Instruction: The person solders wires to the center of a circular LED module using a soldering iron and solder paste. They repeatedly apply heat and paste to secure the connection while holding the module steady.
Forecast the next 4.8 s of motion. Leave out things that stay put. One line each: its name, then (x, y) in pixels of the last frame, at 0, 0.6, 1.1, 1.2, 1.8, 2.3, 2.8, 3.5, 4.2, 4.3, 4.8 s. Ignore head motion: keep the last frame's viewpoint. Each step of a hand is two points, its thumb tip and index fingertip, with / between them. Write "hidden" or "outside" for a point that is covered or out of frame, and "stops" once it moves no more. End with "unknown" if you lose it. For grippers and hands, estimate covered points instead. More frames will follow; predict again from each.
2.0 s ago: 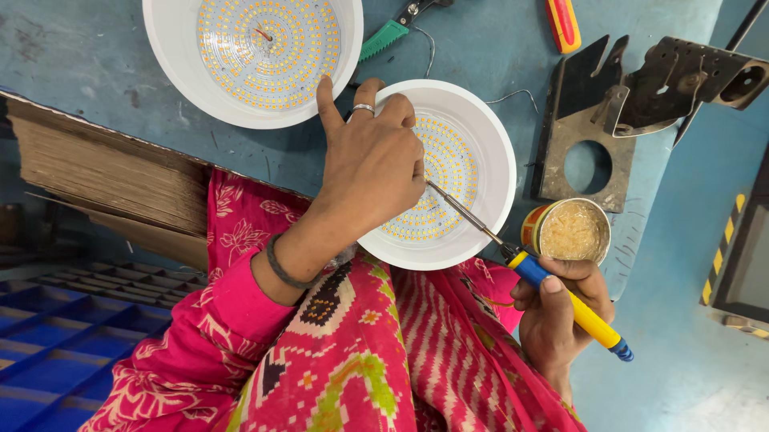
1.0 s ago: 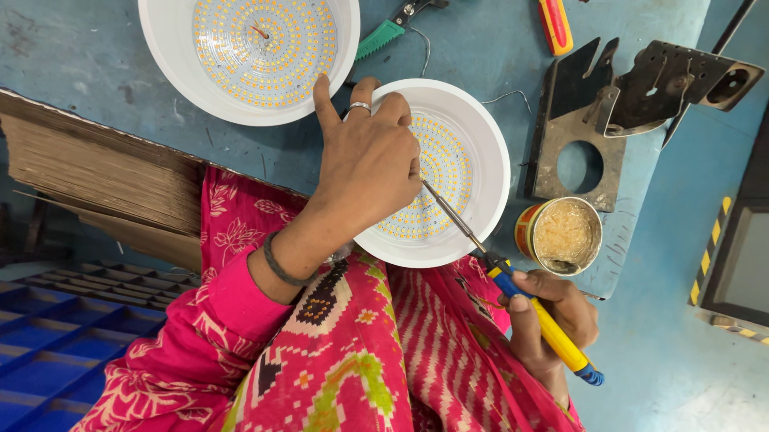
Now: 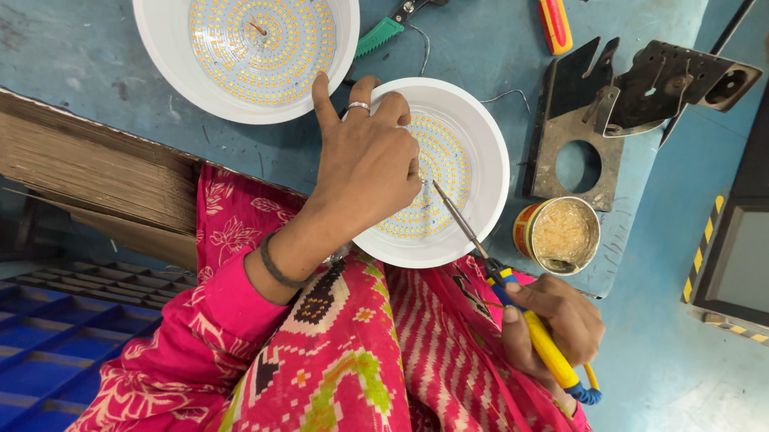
yellow and blue soldering iron: (511, 294) (505, 299) (488, 294) (485, 294) (505, 301) (503, 300) (497, 295) (484, 295) (492, 300) (490, 300) (491, 292)
right hand: (510, 297)/(522, 289) (500, 301)/(512, 295) (483, 306)/(483, 293) (479, 307)/(478, 295) (500, 304)/(510, 293) (498, 304)/(511, 299) (490, 302)/(498, 287) (481, 307)/(477, 294) (492, 321)/(480, 305) (494, 325)/(478, 307) (493, 320)/(475, 299)

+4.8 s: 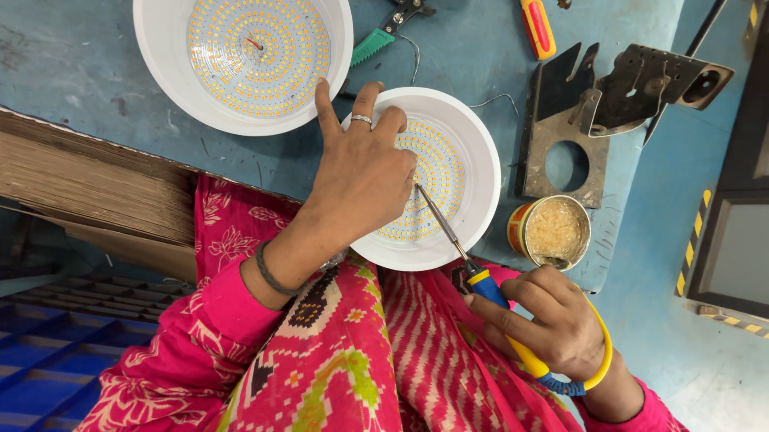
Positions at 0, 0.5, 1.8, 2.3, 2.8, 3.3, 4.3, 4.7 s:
yellow and blue soldering iron: (488, 290) (489, 291) (507, 287) (534, 280) (526, 273) (498, 287) stops
right hand: (491, 318)/(473, 298) (490, 320)/(477, 299) (517, 307)/(500, 290) (550, 289)/(549, 267) (529, 279)/(536, 260) (498, 305)/(495, 284) (502, 310)/(490, 289) (501, 308)/(488, 288)

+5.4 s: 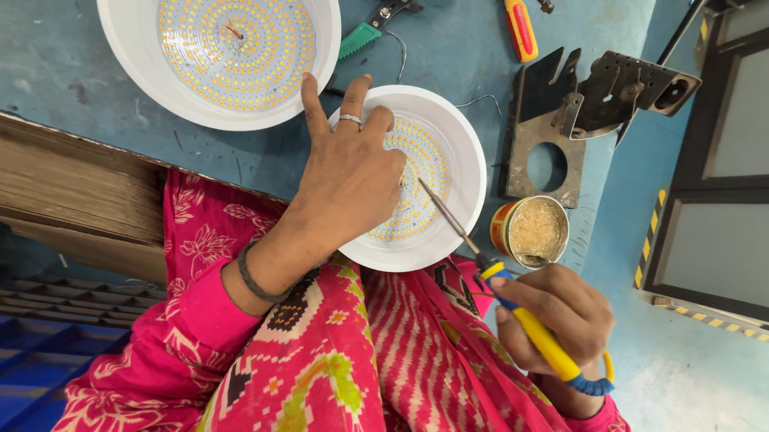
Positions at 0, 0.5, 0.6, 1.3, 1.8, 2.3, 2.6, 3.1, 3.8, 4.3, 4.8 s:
yellow and blue soldering iron: (503, 286) (497, 286) (497, 285) (483, 286) (476, 286) (474, 288) (484, 287) (479, 285) (481, 283) (519, 287) (536, 281)
right hand: (503, 299)/(502, 280) (499, 302)/(497, 279) (499, 300)/(497, 279) (485, 296)/(473, 288) (482, 308)/(459, 293) (481, 309)/(457, 293) (495, 304)/(471, 293) (488, 312)/(465, 292) (485, 312)/(469, 290) (535, 295)/(504, 290) (549, 304)/(557, 273)

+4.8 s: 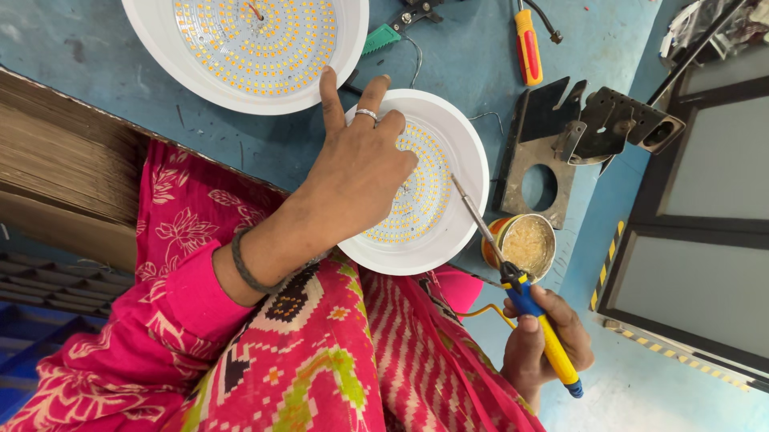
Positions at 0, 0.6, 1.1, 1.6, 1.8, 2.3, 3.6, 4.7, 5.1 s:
yellow and blue soldering iron: (521, 295) (529, 311) (541, 309) (534, 313) (571, 323) (506, 296) (478, 326) (512, 298) (527, 292)
round LED module in white housing: (399, 182) (395, 190) (387, 196) (376, 189) (373, 186) (361, 183) (388, 214) stops
left hand: (383, 167)/(395, 169) (380, 186)/(387, 192) (388, 196)/(380, 192) (378, 189)/(377, 180) (377, 187)/(376, 173) (371, 190)/(367, 173) (375, 197)/(380, 194) (379, 202)/(381, 198) (377, 203)/(385, 190)
right hand: (533, 318)/(541, 289) (555, 327)/(541, 306) (574, 323)/(555, 316) (552, 325)/(539, 325) (592, 361)/(576, 334) (502, 313)/(518, 295) (483, 338)/(497, 321) (523, 309)/(526, 286) (542, 304)/(544, 287)

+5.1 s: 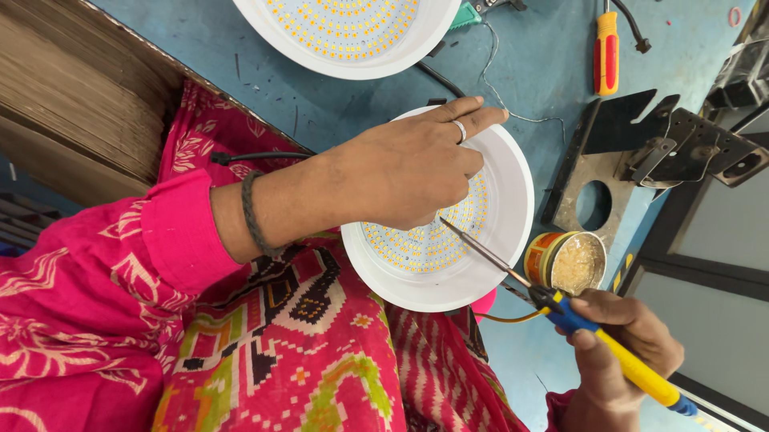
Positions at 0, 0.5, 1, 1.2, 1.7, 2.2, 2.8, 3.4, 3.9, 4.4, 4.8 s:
yellow and blue soldering iron: (567, 316) (560, 320) (536, 329) (537, 328) (565, 315) (580, 316) (553, 339) (556, 328) (583, 307) (595, 307) (598, 304)
right hand: (585, 331)/(585, 312) (569, 339)/(576, 313) (535, 350)/(541, 334) (541, 352)/(545, 329) (568, 331)/(575, 306) (605, 323)/(594, 310) (563, 360)/(568, 342) (563, 343)/(571, 324) (602, 316)/(593, 290) (610, 319)/(608, 298) (608, 315)/(611, 293)

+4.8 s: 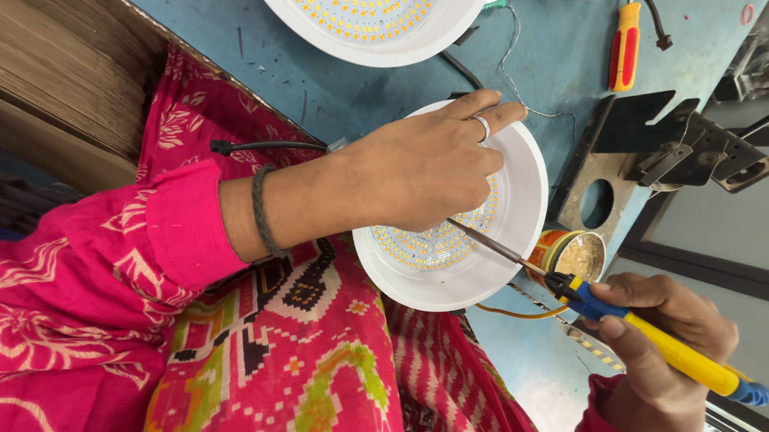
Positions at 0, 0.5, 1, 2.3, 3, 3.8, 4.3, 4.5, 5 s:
yellow and blue soldering iron: (596, 302) (605, 290) (587, 274) (581, 352) (563, 322) (590, 296) (597, 301) (584, 299) (584, 294)
left hand: (442, 192)/(451, 183) (451, 190)/(455, 182) (446, 190)/(453, 178) (435, 187)/(436, 178) stops
right hand: (606, 314)/(609, 292) (617, 297)/(615, 273) (581, 277)/(575, 266) (609, 365)/(593, 346) (587, 325)/(576, 317) (582, 297)/(596, 299) (626, 296)/(617, 286) (609, 297)/(599, 289) (607, 289)/(598, 280)

